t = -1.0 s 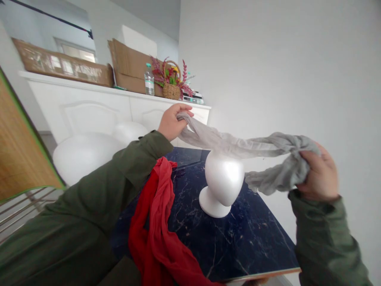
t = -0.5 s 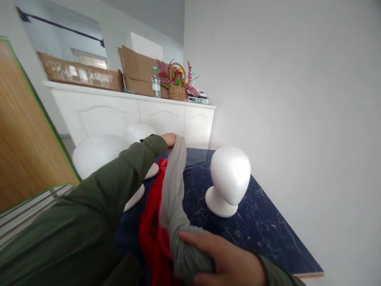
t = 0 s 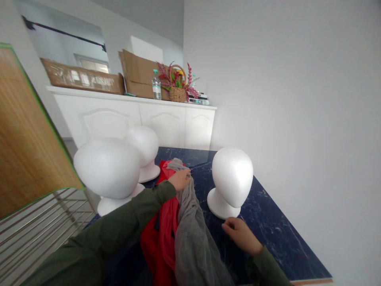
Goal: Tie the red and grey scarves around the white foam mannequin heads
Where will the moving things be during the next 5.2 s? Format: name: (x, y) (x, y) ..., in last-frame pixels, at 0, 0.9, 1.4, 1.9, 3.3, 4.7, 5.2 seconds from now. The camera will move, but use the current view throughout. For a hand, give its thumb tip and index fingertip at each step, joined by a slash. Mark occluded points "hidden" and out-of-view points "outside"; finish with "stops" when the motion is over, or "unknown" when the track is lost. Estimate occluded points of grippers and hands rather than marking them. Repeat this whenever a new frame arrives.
white foam mannequin head: (230, 181) hidden hidden (54, 235) (54, 235) (54, 235) (21, 251)
right hand: (225, 226)/(225, 233) (193, 265)/(184, 221) (218, 205)/(218, 196) (215, 209)/(213, 202) (217, 213)/(215, 213) (206, 215)/(203, 206) outside/(82, 229)

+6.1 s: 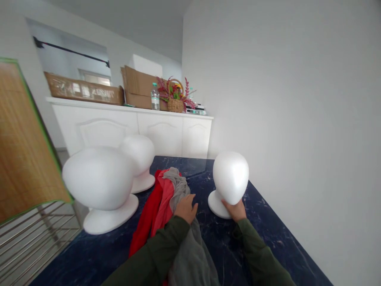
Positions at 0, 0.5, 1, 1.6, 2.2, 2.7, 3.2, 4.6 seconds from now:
grey scarf: (192, 234) (183, 227) (191, 222) (223, 239) (226, 224) (262, 142) (209, 188) (249, 215)
left hand: (196, 204)/(196, 195) (183, 204)/(181, 204) (184, 197)/(187, 193) (200, 207)/(204, 208) (187, 177)/(184, 192) (193, 130)/(196, 137) (205, 176)/(207, 180) (226, 216)/(218, 206)
right hand: (224, 201)/(234, 190) (187, 225)/(196, 215) (197, 214)/(195, 222) (239, 246)/(254, 274) (267, 259)/(272, 281) (280, 146)/(276, 149) (241, 192)/(243, 190) (227, 210)/(222, 209)

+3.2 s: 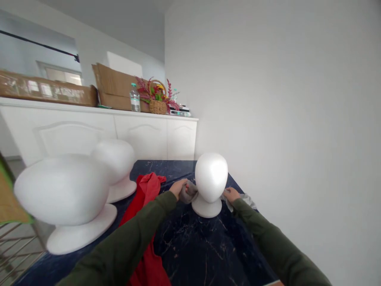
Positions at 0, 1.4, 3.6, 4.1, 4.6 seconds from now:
grey scarf: (190, 191) (230, 215) (192, 218) (219, 193) (221, 189)
white foam mannequin head: (211, 182) (211, 182) (204, 186) (227, 169) (227, 168)
left hand: (188, 179)/(190, 183) (210, 216)/(202, 208) (185, 207)/(190, 198) (221, 186)/(219, 176) (206, 198)/(204, 191)
right hand: (223, 192)/(225, 190) (210, 211)/(205, 210) (214, 218)/(212, 206) (231, 186)/(230, 181) (231, 192)/(238, 186)

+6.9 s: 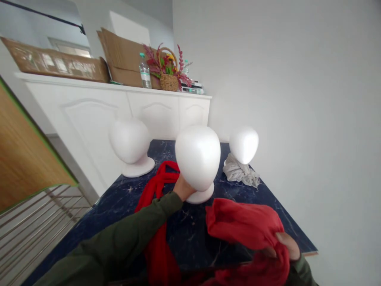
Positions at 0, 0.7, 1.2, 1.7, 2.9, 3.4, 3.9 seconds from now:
white foam mannequin head: (198, 161) (211, 171) stops
coral red scarf: (250, 230) (243, 249) (214, 242) (204, 180) (228, 190) (230, 196) (209, 207)
left hand: (203, 185)/(198, 169) (212, 277)/(218, 240) outside/(182, 267) (166, 191)/(186, 175) (187, 152)/(188, 154) (197, 202)/(201, 194) (203, 201)/(210, 194)
right hand: (275, 237)/(272, 248) (225, 260)/(224, 253) (248, 233)/(235, 220) (249, 175)/(242, 173) (226, 160)/(225, 162) (228, 196)/(231, 191) (214, 205)/(216, 196)

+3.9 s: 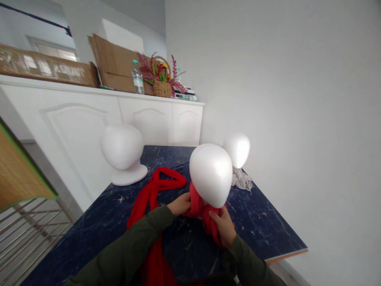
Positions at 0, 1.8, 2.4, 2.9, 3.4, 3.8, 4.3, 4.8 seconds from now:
white foam mannequin head: (211, 178) (211, 178) (211, 178) (211, 178) (201, 173) (208, 172) (269, 177) (261, 173)
coral red scarf: (205, 213) (195, 212) (194, 211) (193, 206) (195, 205) (197, 203) (248, 195) (244, 191)
right hand: (211, 210)/(212, 201) (189, 216)/(188, 211) (189, 210)/(191, 206) (201, 211)/(200, 209) (209, 207)/(210, 204) (210, 205)/(211, 194) (254, 202)/(261, 200) (250, 203)/(262, 196)

